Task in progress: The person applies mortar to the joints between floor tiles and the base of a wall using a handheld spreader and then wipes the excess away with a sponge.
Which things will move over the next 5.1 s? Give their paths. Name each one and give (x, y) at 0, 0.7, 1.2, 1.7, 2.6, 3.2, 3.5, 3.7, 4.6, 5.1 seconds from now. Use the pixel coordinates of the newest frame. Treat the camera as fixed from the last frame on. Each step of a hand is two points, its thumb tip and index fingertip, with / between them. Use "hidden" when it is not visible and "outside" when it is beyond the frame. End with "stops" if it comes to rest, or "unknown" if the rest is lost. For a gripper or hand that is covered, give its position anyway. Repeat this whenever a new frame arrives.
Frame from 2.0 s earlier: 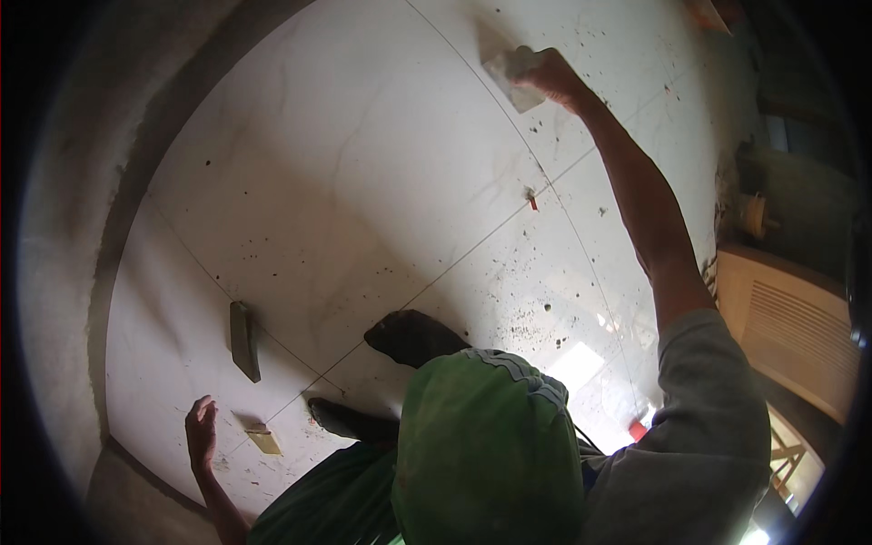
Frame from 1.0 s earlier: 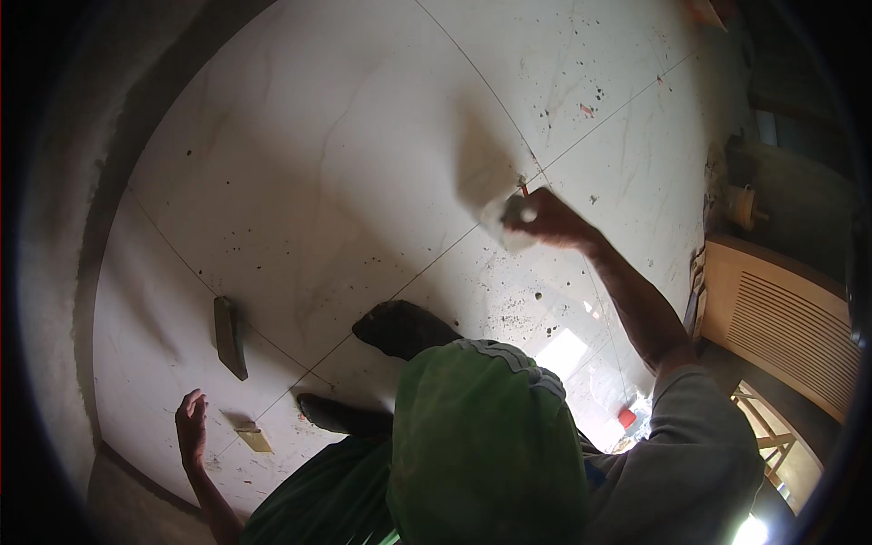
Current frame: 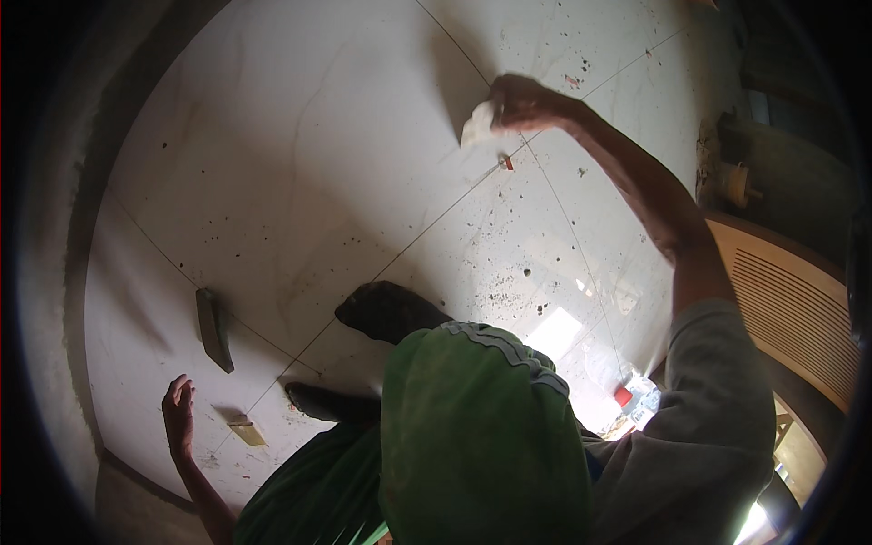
flat grey mortar spreader: (478, 124) (517, 66) outside outside (186, 226) (121, 182) (109, 173) (113, 196) (256, 312) (252, 334)
green plastering float: (214, 330) (214, 330) (214, 330) (214, 330) (188, 388) (255, 466) (283, 470) (289, 473) (244, 467) (186, 296)
left hand: (184, 383)/(185, 375) (190, 388)/(188, 380) (201, 397)/(200, 388) (185, 382)/(194, 391) (244, 389)/(194, 355) (307, 460)/(254, 453) (326, 466)/(278, 462) (329, 467)/(282, 464) (265, 461)/(236, 446) (196, 310)/(196, 285)
right hand: (493, 136)/(497, 128) (518, 68)/(521, 60) outside (329, 40)/(329, 39) (182, 209)/(172, 178) (138, 197)/(133, 190) (128, 173)/(126, 168) (131, 181)/(125, 177) (256, 304)/(254, 293) (205, 308)/(213, 295)

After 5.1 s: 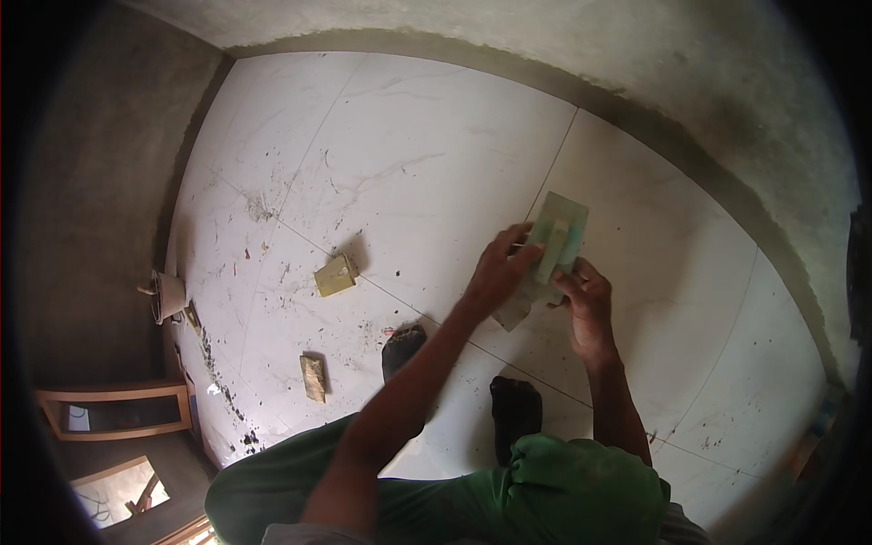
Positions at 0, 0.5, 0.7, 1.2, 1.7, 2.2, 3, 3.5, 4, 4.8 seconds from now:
flat grey mortar spreader: (518, 307) (498, 302) (489, 300) (505, 296) stops
green plastering float: (553, 243) (449, 248) (419, 244) (440, 261) stops
small yellow sponge float: (335, 275) (335, 275) (335, 275) (335, 275) (350, 283) (416, 213) (445, 76) (443, 44) (425, 45) (390, 51)
left hand: (534, 249)/(538, 238) (442, 252)/(461, 241) (401, 252)/(427, 236) (397, 252)/(382, 241) (358, 283)/(337, 284) (400, 209)/(422, 188) (452, 84)/(456, 87) (440, 44)/(440, 56) (425, 46)/(429, 56) (412, 56)/(420, 70)
right hand: (558, 270)/(546, 264) (489, 288)/(490, 269) (489, 285)/(490, 268) (550, 270)/(555, 258) (629, 272)/(632, 262) (594, 219)/(608, 191) (485, 141)/(486, 109) (499, 144)/(502, 111) (497, 139)/(496, 107) (492, 140)/(490, 106)

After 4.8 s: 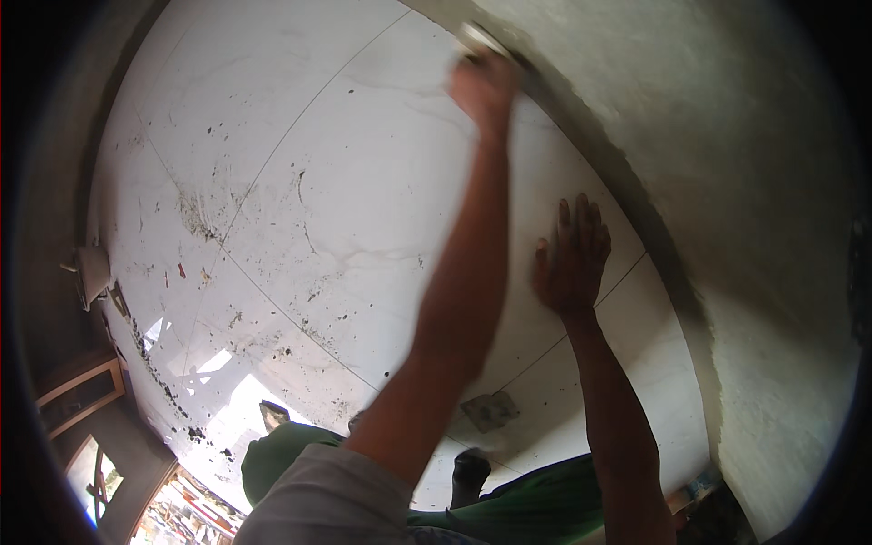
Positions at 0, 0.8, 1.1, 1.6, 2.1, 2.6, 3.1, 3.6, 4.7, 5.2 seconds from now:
small yellow sponge float: (488, 48) (509, 61) (521, 66) (518, 55) (547, 81) (461, 20) (479, 12) outside (553, 37) (347, 292)
left hand: (502, 54)/(498, 73) (522, 62)/(515, 64) (527, 64)/(514, 70) (520, 55)/(509, 68) (526, 61)/(514, 70) (466, 26)/(467, 41) (460, 3)/(457, 17) outside (547, 47)/(534, 54) (515, 103)/(494, 103)

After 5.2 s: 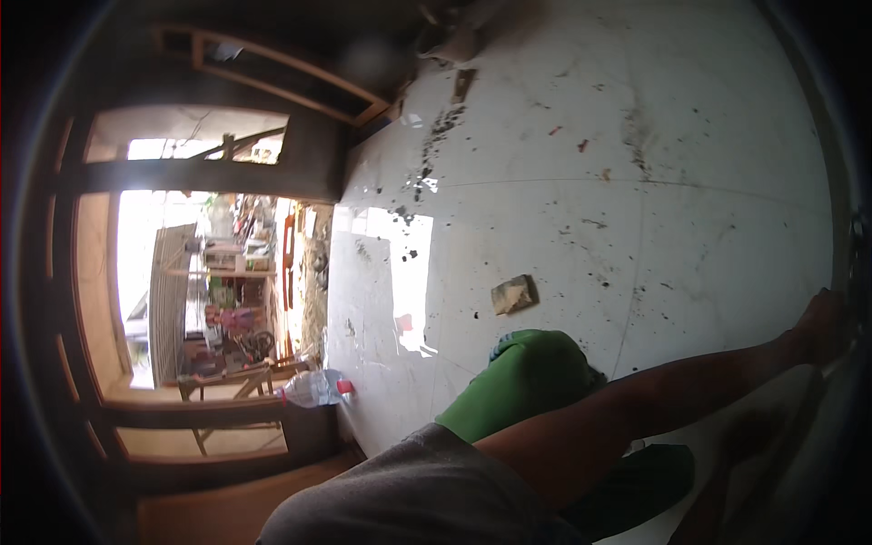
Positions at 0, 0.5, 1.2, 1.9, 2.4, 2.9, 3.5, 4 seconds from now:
small yellow sponge float: (759, 327) (536, 325) (480, 339) (608, 380) (708, 456) (796, 417) (765, 480) (781, 459)
left hand: (822, 331)/(816, 318) (532, 326)/(520, 314) (475, 333)/(467, 334) (602, 374)/(614, 354) (719, 458)/(723, 438) (791, 429)/(786, 421) (766, 486)/(764, 472) (780, 469)/(774, 453)
right hand: (757, 413)/(777, 414) (766, 394)/(781, 389) (766, 387)/(782, 380) (763, 406)/(781, 403) outside outside stops

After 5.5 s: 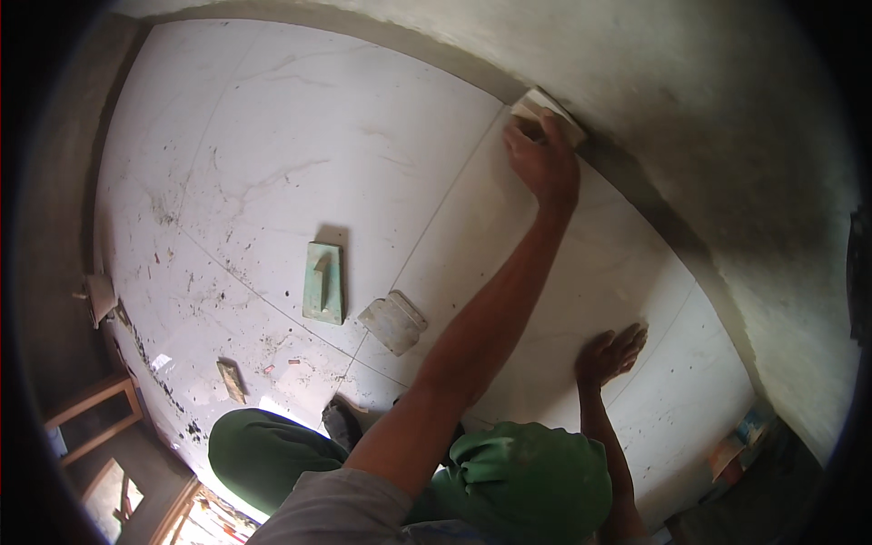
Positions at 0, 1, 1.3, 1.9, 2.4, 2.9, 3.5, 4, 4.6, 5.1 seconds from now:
small yellow sponge float: (549, 117) (581, 132) (530, 116) (564, 130) (581, 143) (506, 103) (453, 46) (353, 34) (454, 74) (437, 41)
left hand: (525, 93)/(502, 100) (528, 94)/(513, 102) (530, 112)/(519, 123) (569, 128)/(552, 137) (567, 121)/(541, 130) (510, 100)/(493, 115) (449, 44)/(456, 57) (358, 29)/(376, 41) (455, 66)/(450, 82) (429, 42)/(426, 57)

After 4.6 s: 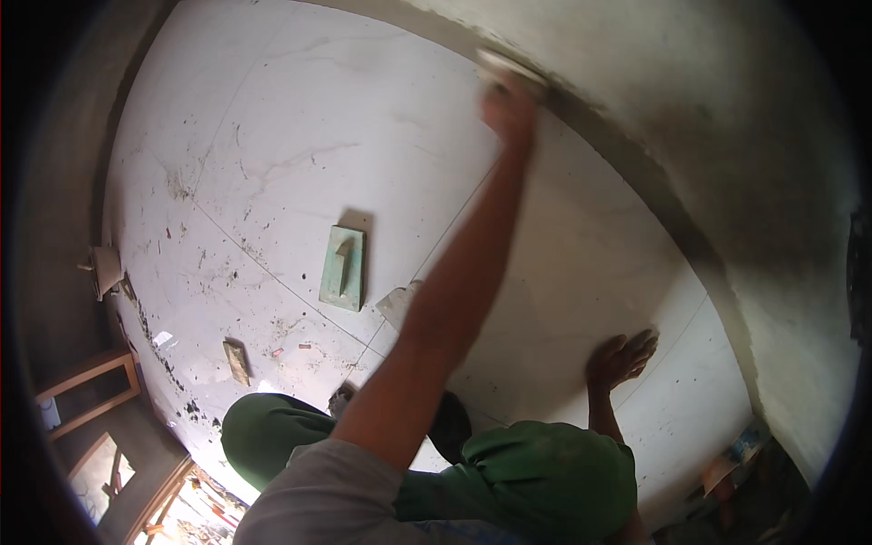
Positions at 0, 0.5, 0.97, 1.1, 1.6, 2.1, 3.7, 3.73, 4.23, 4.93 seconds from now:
small yellow sponge float: (512, 74) (502, 39) (503, 39) (472, 59) (631, 317) (273, 160) (259, 367) (259, 367) (300, 332) (532, 497)
left hand: (512, 66)/(504, 81) (491, 39)/(485, 53) (513, 46)/(510, 67) (526, 68)/(524, 89) (633, 310)/(629, 281) (304, 126)/(307, 122) (311, 416)/(314, 403) (298, 400)/(297, 385) (316, 322)/(285, 288) (524, 481)/(563, 438)
right hand: (627, 337)/(655, 333) (630, 339)/(659, 336) (630, 337)/(659, 334) (630, 337)/(658, 333) (636, 331)/(661, 328) (576, 314)/(605, 309) (164, 163)/(167, 134) (202, 162)/(206, 136) (445, 451)/(445, 436) (525, 487)/(531, 462)

